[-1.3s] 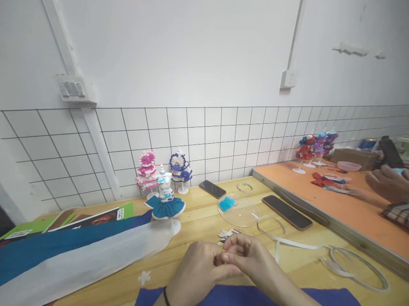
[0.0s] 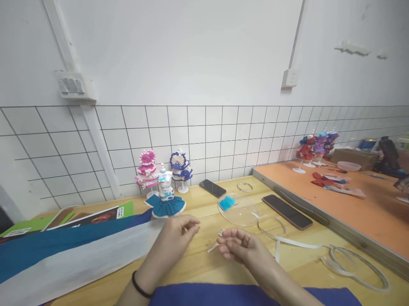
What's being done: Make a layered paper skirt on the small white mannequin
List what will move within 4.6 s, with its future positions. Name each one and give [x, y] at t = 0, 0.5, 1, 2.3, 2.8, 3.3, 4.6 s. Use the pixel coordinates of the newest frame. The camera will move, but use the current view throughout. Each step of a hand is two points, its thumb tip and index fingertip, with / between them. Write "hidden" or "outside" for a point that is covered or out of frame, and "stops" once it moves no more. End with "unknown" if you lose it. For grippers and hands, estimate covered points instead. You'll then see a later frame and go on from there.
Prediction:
small white mannequin with teal skirt: [166, 197] [166, 197] [166, 197] [166, 197] [167, 195] [168, 195] [215, 235]
left hand: [200, 226]/[202, 226] [153, 208]/[153, 206] [157, 210]/[154, 206] [149, 193]/[141, 189] [175, 192]/[164, 182] [174, 192]/[161, 182] [207, 225]/[211, 191]
right hand: [225, 239]/[224, 237] [227, 242]/[228, 247] [233, 241]/[228, 241] [240, 228]/[234, 230] [232, 235]/[237, 252] [229, 237]/[225, 238] [218, 208]/[212, 211]

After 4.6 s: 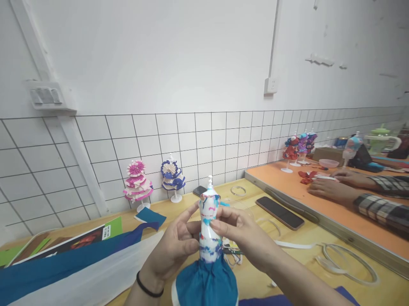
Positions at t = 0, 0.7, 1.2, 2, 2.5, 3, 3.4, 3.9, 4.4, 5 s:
small white mannequin with teal skirt: [210, 253] [195, 217] [174, 206] [188, 213] [184, 213] [188, 216] [190, 218] [189, 220] stops
thin roll of white double-sided tape: [350, 263] [350, 263] [350, 263] [350, 263] [342, 256] [348, 255] [353, 254] [360, 248] [323, 252] hidden
left hand: [201, 243]/[205, 202] [199, 214]/[191, 200] [176, 203]/[160, 189] [190, 211]/[174, 194] [186, 211]/[171, 193] [188, 213]/[168, 190] [189, 216]/[173, 191] [183, 219]/[171, 192] [229, 249]/[231, 220] [251, 270]/[255, 241]
right hand: [211, 222]/[206, 225] [212, 205]/[207, 197] [260, 237]/[261, 241] [323, 256]/[325, 258] [338, 269]/[345, 280] unknown

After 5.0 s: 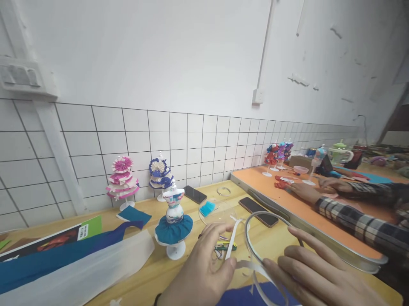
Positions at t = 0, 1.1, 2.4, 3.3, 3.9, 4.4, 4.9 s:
thin roll of white double-sided tape: [273, 242] [241, 219] hidden hidden hidden hidden hidden
yellow and green thread snips: [225, 247] [225, 247] [225, 247] [245, 221] [260, 197] [238, 221] [236, 227]
tangle of white tape backing scraps: [220, 247] hidden hidden [236, 242] [224, 243] [223, 245] [224, 249]
left hand: [231, 260]/[236, 234] [250, 263]/[245, 252] [229, 250]/[220, 233] [220, 234]/[210, 223] [223, 234]/[212, 223] [226, 237]/[214, 224] [225, 239]/[212, 223]
right hand: [296, 291]/[267, 278] [250, 245]/[250, 246] [243, 233]/[239, 237] [250, 209]/[247, 214] [269, 186]/[267, 191] [249, 204]/[246, 209] [251, 212]/[245, 215]

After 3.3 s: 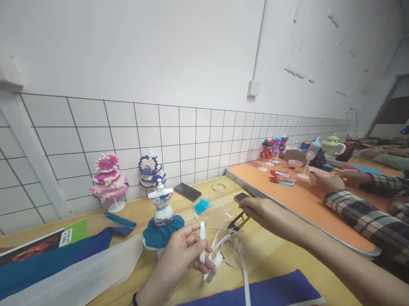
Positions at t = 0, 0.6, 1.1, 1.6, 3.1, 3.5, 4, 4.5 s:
yellow and green thread snips: [239, 221] [254, 195] [231, 222] [228, 229] [224, 246] [234, 233] [226, 250] hidden
tangle of white tape backing scraps: [229, 244] [216, 247] [215, 249] [216, 253] [216, 256] [218, 256] [221, 261] [218, 254]
left hand: [212, 238]/[202, 224] [215, 238]/[204, 224] [218, 240]/[206, 225] [217, 242]/[204, 224] [215, 251]/[202, 223] [222, 255]/[205, 230] [228, 256]/[207, 223] [217, 244]/[203, 227]
right hand: [244, 207]/[241, 212] [264, 182]/[262, 187] [243, 203]/[240, 208] [245, 211]/[239, 214] [238, 235]/[235, 241] [241, 227]/[237, 229] [237, 238]/[234, 242] unknown

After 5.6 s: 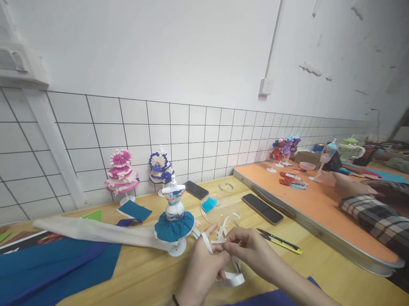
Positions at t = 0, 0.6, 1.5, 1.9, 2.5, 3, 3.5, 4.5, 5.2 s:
thin roll of white double-sided tape: hidden hidden hidden hidden [206, 242] [206, 242] [206, 242] [206, 242] [235, 218]
tangle of white tape backing scraps: [230, 253] [240, 241] [249, 244] [228, 242] [273, 253] [233, 247] [253, 250] [257, 280] [248, 249]
left hand: [231, 250]/[213, 225] [233, 251]/[219, 229] [229, 234]/[222, 239] [227, 235]/[222, 241] [229, 255]/[226, 255] [226, 263]/[224, 257] [231, 273]/[221, 249] [242, 285]/[232, 277] [245, 263]/[236, 268]
right hand: [223, 244]/[225, 253] [232, 219]/[242, 224] [248, 238]/[249, 243] [227, 255]/[228, 255] [270, 242]/[268, 248] [237, 248]/[243, 250] [245, 237]/[241, 238] [236, 254]/[225, 243] [239, 232]/[237, 238]

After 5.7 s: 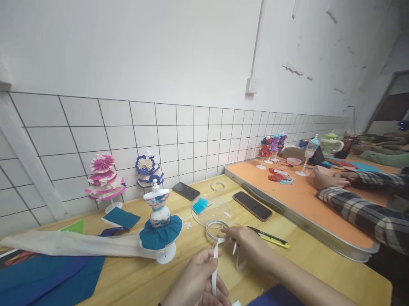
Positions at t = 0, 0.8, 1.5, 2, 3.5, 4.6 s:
thin roll of white double-sided tape: [220, 223] [213, 229] stops
yellow and green thread snips: [269, 237] [269, 237] [269, 237] [264, 239] [234, 250] [267, 239]
tangle of white tape backing scraps: [229, 262] [212, 288] [205, 281] [209, 288] [203, 285] [145, 285]
left hand: [219, 250]/[221, 258] [213, 244]/[212, 255] [209, 248]/[205, 254] [212, 250]/[211, 238] [210, 255]/[209, 236] [150, 218]/[157, 213]

